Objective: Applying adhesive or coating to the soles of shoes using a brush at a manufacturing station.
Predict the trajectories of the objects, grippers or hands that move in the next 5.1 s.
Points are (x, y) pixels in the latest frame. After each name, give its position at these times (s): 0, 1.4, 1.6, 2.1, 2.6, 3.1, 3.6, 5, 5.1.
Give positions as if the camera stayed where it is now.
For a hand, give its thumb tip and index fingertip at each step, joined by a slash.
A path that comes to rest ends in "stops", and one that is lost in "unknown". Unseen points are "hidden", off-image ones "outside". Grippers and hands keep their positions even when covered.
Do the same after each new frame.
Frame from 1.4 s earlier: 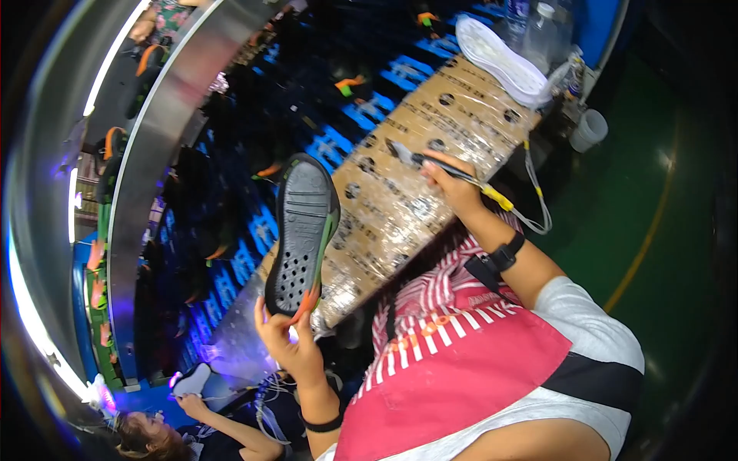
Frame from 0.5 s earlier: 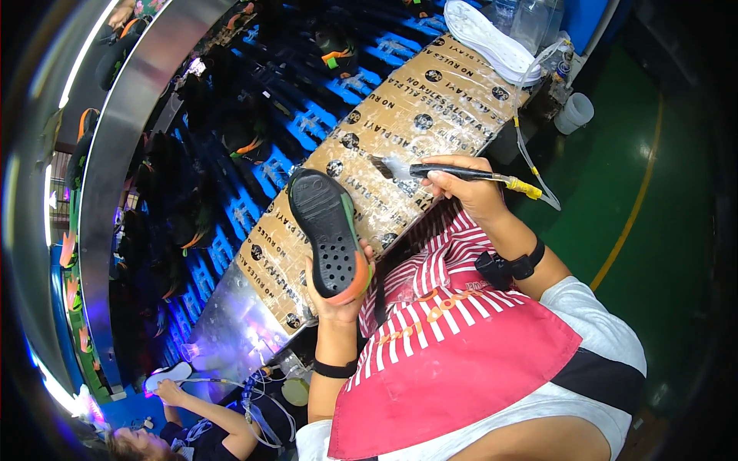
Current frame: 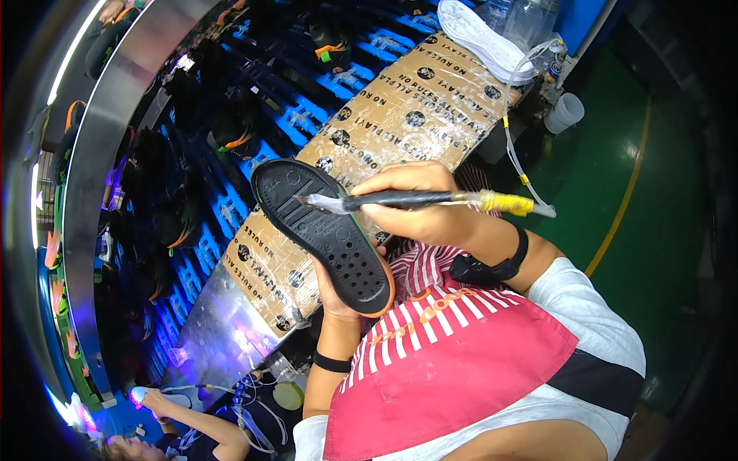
black shoe sole with orange and green trim: (326, 236) (286, 241) (276, 236) (252, 248) (241, 252) (241, 253) (287, 225) (314, 219) (268, 218)
glue brush with yellow tape and feed tube: (409, 201) (373, 293) (362, 305) (368, 282) (373, 279) (387, 291) (387, 287) (401, 274) (396, 255)
left hand: (310, 252)/(358, 231) (298, 278)/(330, 253) (291, 266)/(323, 239) (275, 268)/(296, 240) (247, 288)/(273, 234) (252, 294)/(287, 240) (272, 270)/(296, 233) (289, 241)/(310, 232) (262, 250)/(275, 229)
right hand: (371, 211)/(359, 194) (336, 297)/(321, 284) (332, 300)/(316, 287) (340, 313)/(321, 300) (349, 302)/(330, 290) (368, 321)/(346, 313) (360, 301)/(342, 295) (381, 302)/(362, 296) (373, 280)/(354, 266)

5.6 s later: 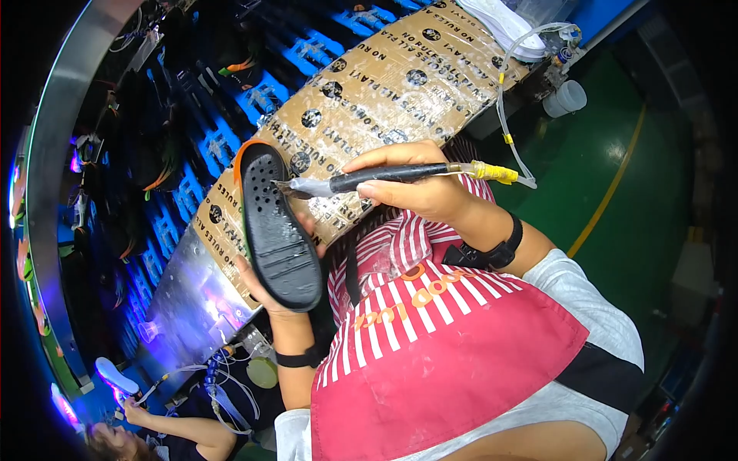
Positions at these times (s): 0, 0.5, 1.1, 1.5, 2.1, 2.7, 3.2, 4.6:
black shoe sole with orange and green trim: (277, 227) (292, 214) (301, 209) (298, 212) (270, 199) (212, 212) (196, 230) (317, 208)
glue brush with yellow tape and feed tube: (392, 174) (363, 170) (358, 171) (346, 200) (332, 252) (343, 246) (360, 269) (380, 286)
left hand: (234, 256)/(276, 212) (256, 243)/(301, 198) (268, 247)/(304, 207) (303, 225)/(309, 203) (280, 200)/(301, 168) (215, 196)/(248, 149) (207, 273)/(229, 200) (259, 214)/(290, 198)
right hand: (365, 194)/(349, 173) (301, 175)/(297, 153) (306, 165)/(306, 144) (295, 202)/(293, 180) (295, 254)/(283, 236) (307, 275)/(286, 256) (331, 303)/(305, 292) (358, 299)/(339, 302)

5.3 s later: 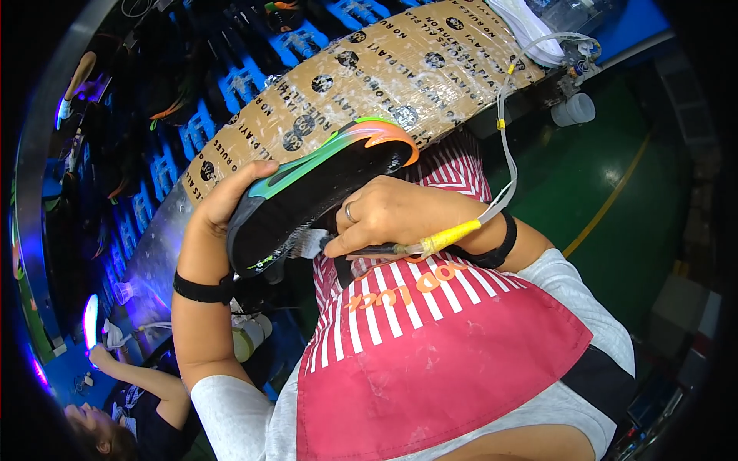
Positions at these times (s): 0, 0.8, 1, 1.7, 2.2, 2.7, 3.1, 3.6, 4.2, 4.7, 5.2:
black shoe sole with orange and green trim: (311, 190) (292, 186) (315, 185) (297, 171) (240, 161) (127, 209) (99, 280) (161, 232) (181, 229) stops
glue brush with yellow tape and feed tube: (378, 248) (381, 235) (380, 169) (366, 208) (393, 142) (384, 133) (386, 129) (390, 131) (399, 132) (423, 139) (416, 120)
left hand: (275, 162)/(292, 172) (248, 174)/(280, 175) (263, 183)/(299, 178) (249, 178)/(292, 160) (183, 237)/(185, 201) (126, 276)/(96, 266) (112, 367)/(89, 345) (177, 269)/(157, 287) (61, 253)/(44, 246) unknown
right hand: (362, 249)/(336, 249) (352, 252)/(334, 238) (341, 202)/(332, 186) (336, 198)/(322, 179) (364, 153)/(357, 132) (362, 143)/(355, 125) (358, 140)/(352, 123) (365, 141)/(358, 124) (372, 142)/(365, 126) (394, 142)/(389, 124) (385, 125)/(379, 111)

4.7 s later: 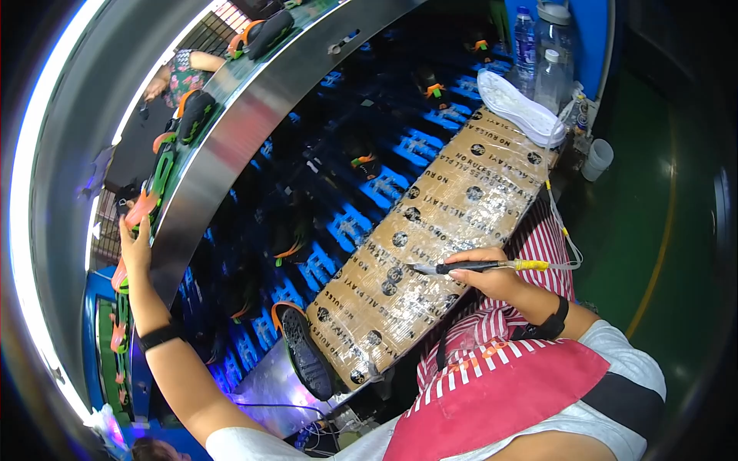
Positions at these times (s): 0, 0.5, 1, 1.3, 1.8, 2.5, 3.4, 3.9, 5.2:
black shoe sole with orange and green trim: (152, 190) (154, 282) (376, 307) (377, 304) (380, 305) (400, 296) (370, 297) (342, 304) (393, 284)
glue brush with yellow tape and feed tube: (473, 266) (466, 254) (478, 241) (477, 245) (481, 250) (453, 279) (439, 326) (441, 353) (456, 347)
left hand: (146, 214)/(124, 211) (170, 337)/(155, 337) (394, 355)/(379, 359) (359, 360)/(368, 338) (373, 327)/(400, 304) (393, 317)/(415, 296) (373, 328)/(404, 302) (350, 329)/(376, 294) (359, 319)/(379, 300)
right hand: (454, 274)/(449, 262) (446, 264)/(440, 254) (459, 246)/(454, 236) (456, 253)/(450, 242) (463, 258)/(455, 247) (423, 280)/(418, 265) (417, 333)/(406, 320) (416, 361)/(403, 354) (437, 357)/(421, 355)

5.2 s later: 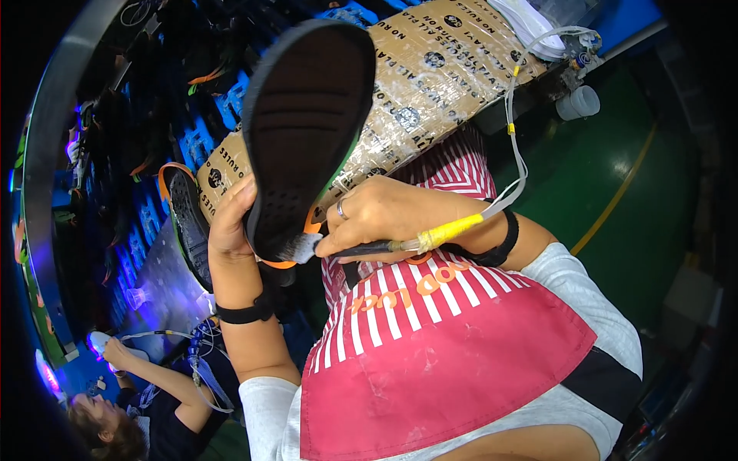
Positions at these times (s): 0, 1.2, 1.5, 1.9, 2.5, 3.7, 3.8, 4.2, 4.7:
black shoe sole with orange and green trim: (300, 144) (266, 150) (241, 180) (276, 191) (303, 179) hidden hidden (200, 185) (191, 173)
glue brush with yellow tape and feed tube: (375, 247) (389, 225) (394, 173) (392, 153) (324, 142) (333, 210) (336, 235) (344, 236) (354, 236)
left hand: (246, 189)/(278, 163) (243, 180)/(269, 167) (186, 218)/(220, 166) (243, 217)/(284, 181) (280, 219)/(304, 182) unknown
right hand: (347, 256)/(325, 251) (361, 251)/(339, 241) (363, 198)/(346, 172) (355, 174)/(341, 151) (294, 126)/(296, 107) (293, 228)/(278, 210) (298, 246)/(279, 226) (316, 268)/(291, 254) (328, 263)/(304, 250)

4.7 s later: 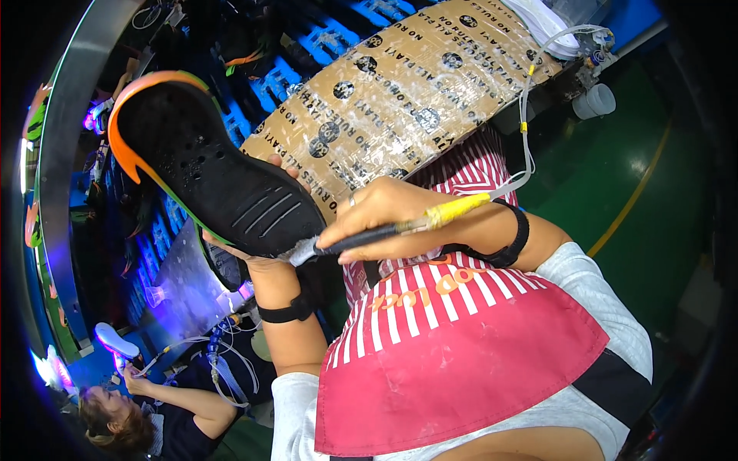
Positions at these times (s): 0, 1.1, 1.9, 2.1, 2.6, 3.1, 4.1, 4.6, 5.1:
black shoe sole with orange and green trim: (213, 173) (336, 191) (315, 207) (322, 201) (327, 184) (266, 173) (44, 324) (36, 239) hidden
glue brush with yellow tape and feed tube: (375, 234) (397, 257) (399, 249) (384, 183) (409, 156) (412, 139) (397, 123) (377, 130) (387, 129)
left hand: (198, 241)/(248, 158) (289, 175)/(314, 175) (268, 188)/(297, 191) (275, 187)/(305, 186) (285, 188)/(323, 175) (235, 236)/(205, 220) unknown
right hand: (349, 260)/(326, 247) (373, 263)/(351, 260) (370, 260)/(349, 255) (349, 217)/(338, 200) (375, 160)/(367, 142) (383, 151)/(374, 131) (370, 137)/(362, 122) (351, 143)/(347, 128) (358, 142)/(353, 125)

